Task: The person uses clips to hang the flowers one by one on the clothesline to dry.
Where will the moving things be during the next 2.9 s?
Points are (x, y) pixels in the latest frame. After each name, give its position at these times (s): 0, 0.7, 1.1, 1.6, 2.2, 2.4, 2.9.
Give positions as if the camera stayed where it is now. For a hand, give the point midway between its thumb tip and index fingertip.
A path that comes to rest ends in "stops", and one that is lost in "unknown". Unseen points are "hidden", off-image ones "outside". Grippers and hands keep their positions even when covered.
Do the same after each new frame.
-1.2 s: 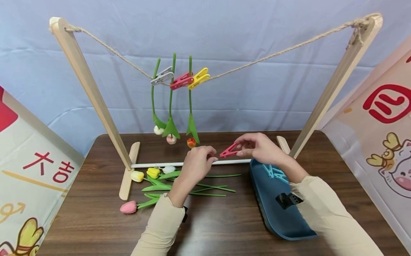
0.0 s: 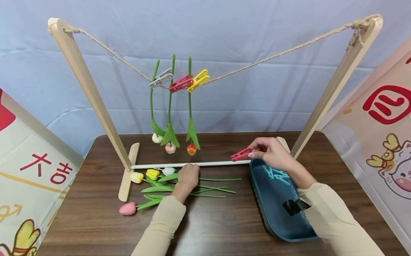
red clothespin: (241, 155) (257, 145) (257, 145) (254, 143) (230, 110) (224, 95) (223, 70)
pale blue tulip: (194, 178) (196, 164) (196, 142) (198, 124) (201, 120) (201, 120) (202, 116)
left hand: (200, 175) (195, 163) (196, 146) (202, 129) (205, 126) stops
right hand: (253, 153) (270, 144) (269, 144) (265, 141) (243, 107) (237, 92) (237, 65)

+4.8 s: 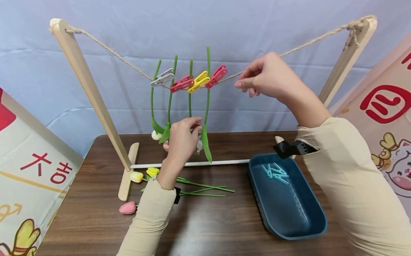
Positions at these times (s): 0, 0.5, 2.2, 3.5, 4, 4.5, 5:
light blue clothespin: (281, 178) (281, 178) (280, 174) (227, 161) (237, 159) (247, 164) (251, 161)
left hand: (207, 122) (204, 125) (204, 144) (224, 164) (204, 176) (193, 181) (195, 181)
right hand: (241, 87) (266, 134) (285, 172) (239, 160) (250, 160) (259, 163) (262, 161)

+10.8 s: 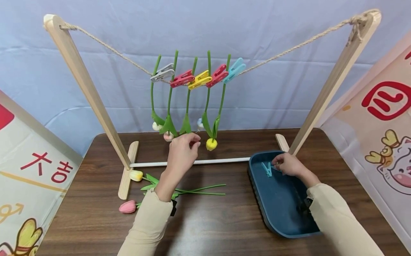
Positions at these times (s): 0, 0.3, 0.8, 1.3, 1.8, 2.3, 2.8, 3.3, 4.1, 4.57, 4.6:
pale yellow tulip: (179, 191) (179, 191) (179, 191) (179, 191) (179, 191) (179, 191) (179, 191) (177, 191) (183, 176) (199, 150) (200, 148)
light blue clothespin: (267, 169) (267, 169) (267, 172) (267, 164) (240, 163) (227, 163) (228, 159) (244, 161) (255, 157) stops
left hand: (205, 141) (201, 145) (198, 151) (202, 159) (225, 168) (225, 166) (213, 167) (184, 186) (183, 176) (200, 151) (202, 149)
right hand: (278, 166) (276, 166) (275, 173) (276, 167) (252, 167) (239, 164) (241, 160) (256, 160) (268, 155) stops

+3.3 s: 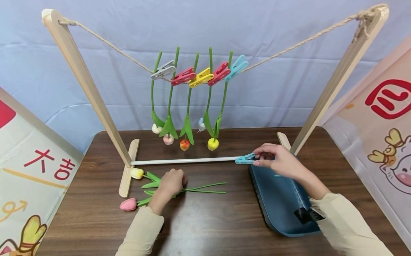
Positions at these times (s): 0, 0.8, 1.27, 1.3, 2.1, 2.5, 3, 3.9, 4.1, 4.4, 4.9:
pale yellow tulip: (178, 188) (183, 174) (200, 148) (202, 145) (226, 113) (228, 114) (229, 114) (232, 116) (233, 116) stops
light blue clothespin: (246, 159) (257, 155) (259, 155) (259, 155) (258, 146) (255, 119) (259, 74) (257, 68) stops
left hand: (185, 183) (184, 173) (201, 149) (203, 147) (227, 121) (230, 121) (231, 122) (234, 123) (235, 122) (236, 123) (238, 124)
right hand: (257, 158) (270, 154) (271, 153) (271, 153) (270, 144) (268, 117) (278, 70) (272, 59) (270, 61) (270, 62) (277, 64)

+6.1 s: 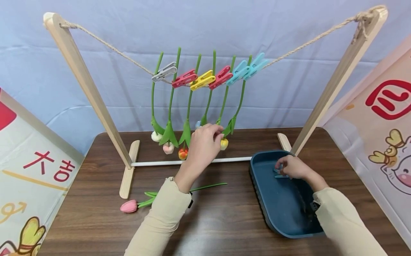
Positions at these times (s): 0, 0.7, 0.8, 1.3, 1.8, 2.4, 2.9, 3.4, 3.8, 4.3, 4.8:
pink tulip: (153, 200) (153, 200) (153, 200) (153, 200) (153, 200) (153, 200) (153, 200) (174, 193) (174, 191) (175, 190) (193, 171)
light blue clothespin: (280, 174) (280, 176) (283, 176) (273, 160) (243, 159) (231, 160) (234, 157) (255, 155) (260, 152) (262, 155) (266, 159)
left hand: (228, 132) (222, 139) (221, 140) (218, 151) (229, 164) (229, 164) (226, 164) (198, 185) (189, 186) (189, 185) (201, 168)
right hand: (281, 170) (284, 176) (285, 174) (283, 160) (258, 162) (245, 161) (246, 157) (266, 154) (273, 152) (275, 154) (278, 158)

